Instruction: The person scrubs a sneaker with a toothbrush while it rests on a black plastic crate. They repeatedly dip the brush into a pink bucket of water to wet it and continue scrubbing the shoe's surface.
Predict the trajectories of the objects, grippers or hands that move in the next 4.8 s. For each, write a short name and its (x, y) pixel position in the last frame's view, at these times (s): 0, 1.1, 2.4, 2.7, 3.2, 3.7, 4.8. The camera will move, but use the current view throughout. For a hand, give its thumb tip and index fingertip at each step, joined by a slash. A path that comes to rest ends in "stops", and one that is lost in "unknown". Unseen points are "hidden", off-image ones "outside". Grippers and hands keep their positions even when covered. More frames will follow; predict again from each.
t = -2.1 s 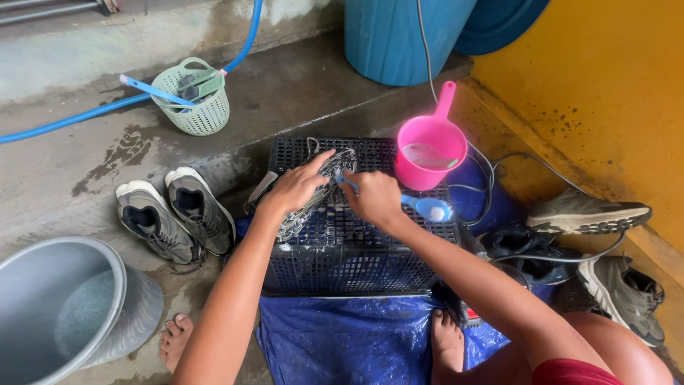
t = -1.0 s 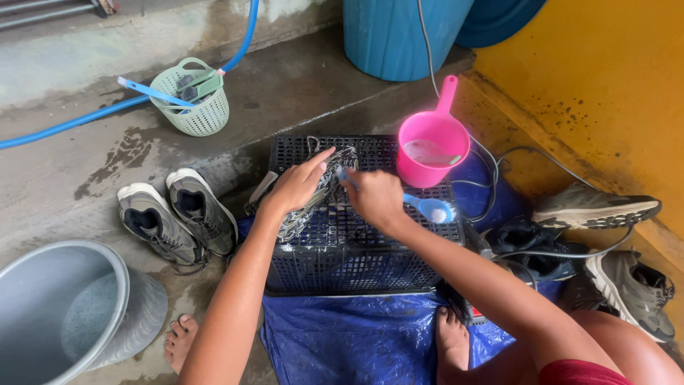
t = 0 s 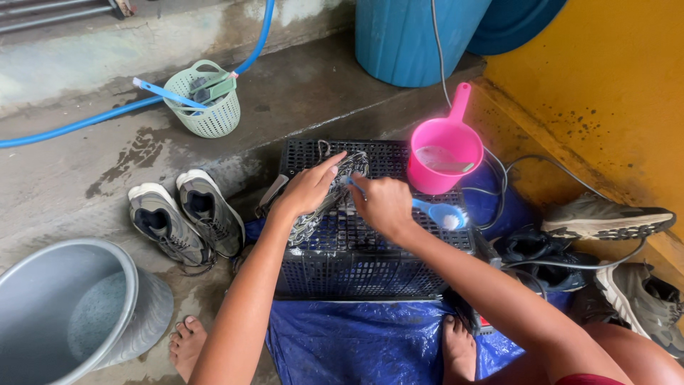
blue double-ended scrub brush: (407, 200) (405, 194) (403, 201) (396, 205) (393, 208) (394, 207) (401, 204)

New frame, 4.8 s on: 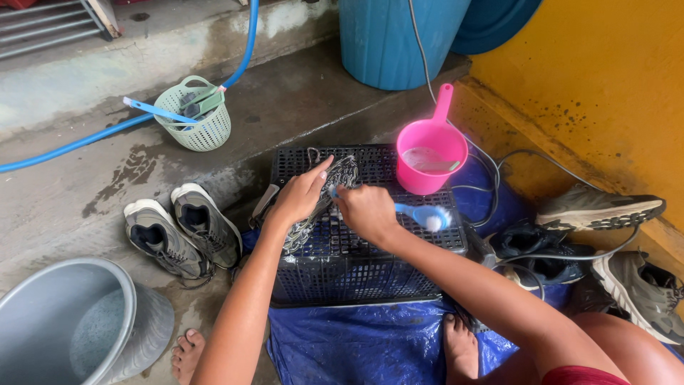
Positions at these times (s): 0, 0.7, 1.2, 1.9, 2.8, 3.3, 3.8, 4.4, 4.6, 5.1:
blue double-ended scrub brush: (391, 206) (395, 200) (392, 205) (389, 207) (392, 191) (392, 198) (390, 205) (394, 197) (394, 202) (392, 207)
right hand: (339, 202)/(340, 194) (342, 193)/(344, 187) (339, 201)/(340, 196) (337, 210)/(336, 202) (339, 189)/(341, 182) (337, 190)/(341, 188) (338, 184)/(340, 182) (340, 187)/(344, 179) (341, 195)/(344, 193) (342, 208)/(351, 207)

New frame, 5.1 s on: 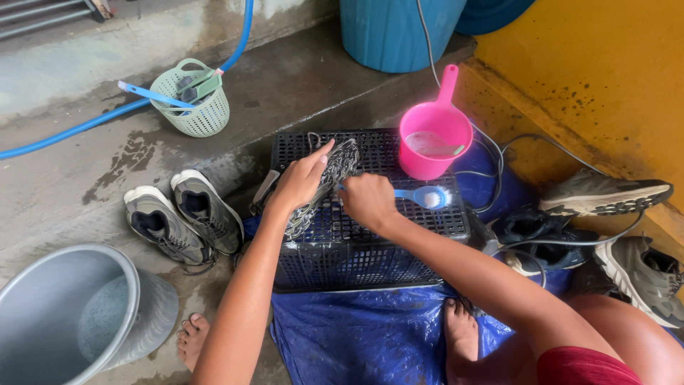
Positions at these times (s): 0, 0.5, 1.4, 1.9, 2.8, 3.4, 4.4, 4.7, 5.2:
blue double-ended scrub brush: (393, 192) (436, 145) (432, 147) (389, 212) (387, 201) (392, 193) (395, 183) (390, 178) (387, 184)
left hand: (320, 161)/(336, 141) (319, 160)/(333, 141) (316, 157)/(328, 145) (314, 155)/(322, 154) (316, 157)/(318, 169) (314, 156)/(315, 171) (316, 185)/(319, 164) (325, 234)/(323, 159) (325, 240)/(322, 158)
right hand: (343, 193)/(352, 192) (373, 138)/(378, 138) (361, 150)/(358, 144) (337, 199)/(337, 192) (330, 195)/(333, 193) (335, 188)/(336, 181) (335, 187)/(340, 181) (332, 183)/(335, 180) (335, 195)/(338, 194)

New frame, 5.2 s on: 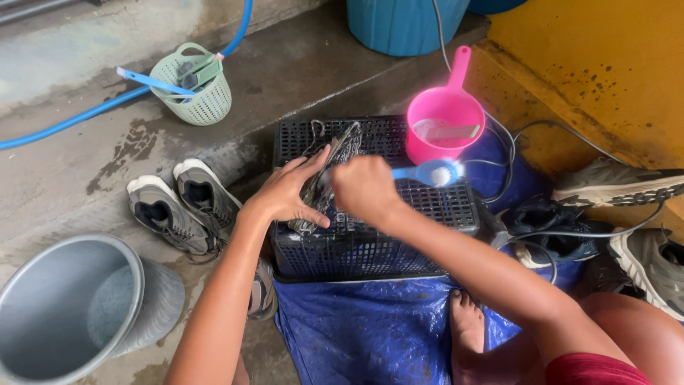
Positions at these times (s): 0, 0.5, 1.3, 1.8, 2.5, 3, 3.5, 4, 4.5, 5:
blue double-ended scrub brush: (395, 173) (392, 194) (398, 196) (408, 169) (407, 172) (405, 181) (400, 194) (403, 185) stops
left hand: (332, 231)/(328, 147) (334, 225)/(325, 145) (331, 182)/(325, 156) (331, 180)/(329, 154) (335, 178)/(326, 157) (334, 179)/(327, 158) stops
right hand: (341, 185)/(344, 185) (332, 195)/(337, 190) (343, 177)/(341, 174) (355, 151)/(359, 149) (354, 166)/(357, 164) (350, 172)/(352, 167) (343, 182)/(343, 178) (345, 177)/(345, 176) (347, 175)/(349, 176) (352, 176)/(358, 178)

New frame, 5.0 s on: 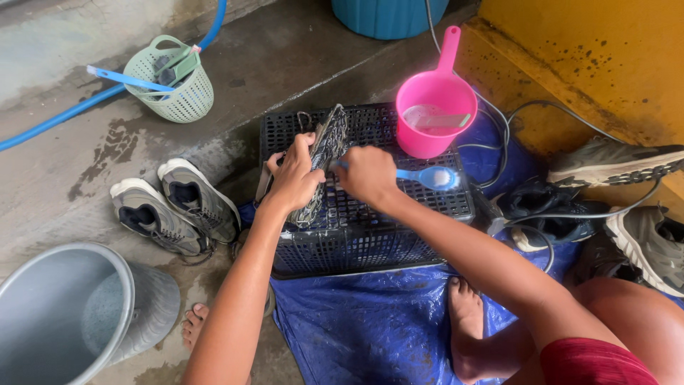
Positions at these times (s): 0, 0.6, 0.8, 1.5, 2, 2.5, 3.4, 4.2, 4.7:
soapy olive sneaker: (321, 165) (319, 163) (319, 163) (314, 107) (311, 118) (314, 108) (322, 130) (314, 143) (314, 147)
blue double-ended scrub brush: (395, 172) (395, 165) (395, 166) (475, 94) (471, 103) (401, 137) (404, 155) (385, 162) (389, 159)
left hand: (320, 177)/(316, 146) (318, 175)/(315, 145) (318, 174)/(315, 144) (317, 107)/(278, 56) (303, 113)/(279, 70) (284, 70)/(298, 43) (289, 127)/(274, 110) (324, 186)/(313, 129) (313, 189)/(315, 126)
right hand: (341, 169)/(348, 170) (342, 162)/(348, 160) (341, 162)/(345, 158) (419, 103)/(420, 99) (410, 97)/(419, 90) (327, 112)/(328, 108) (342, 141)/(343, 135) (325, 157)/(319, 144) (336, 162)/(330, 159)

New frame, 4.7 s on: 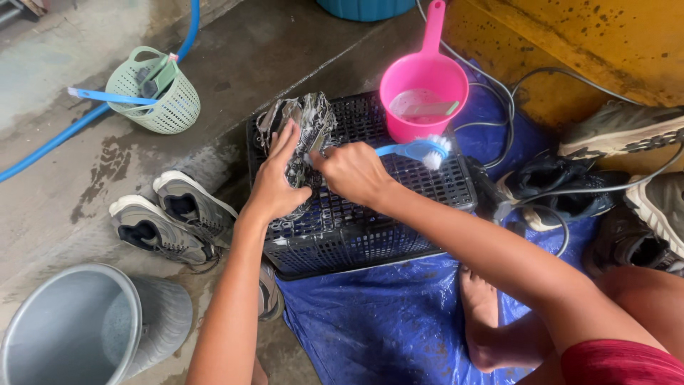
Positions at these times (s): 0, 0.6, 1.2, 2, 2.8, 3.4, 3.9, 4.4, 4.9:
blue double-ended scrub brush: (379, 152) (376, 158) (379, 152) (380, 150) (377, 153) (378, 165) (381, 170) stops
right hand: (324, 162)/(318, 158) (319, 166)/(314, 164) (318, 156)/(311, 154) (316, 155)/(320, 160) (313, 158)/(311, 148) (318, 161)/(310, 146) (322, 166)/(314, 151) (320, 168)/(320, 157) (320, 156)/(325, 147)

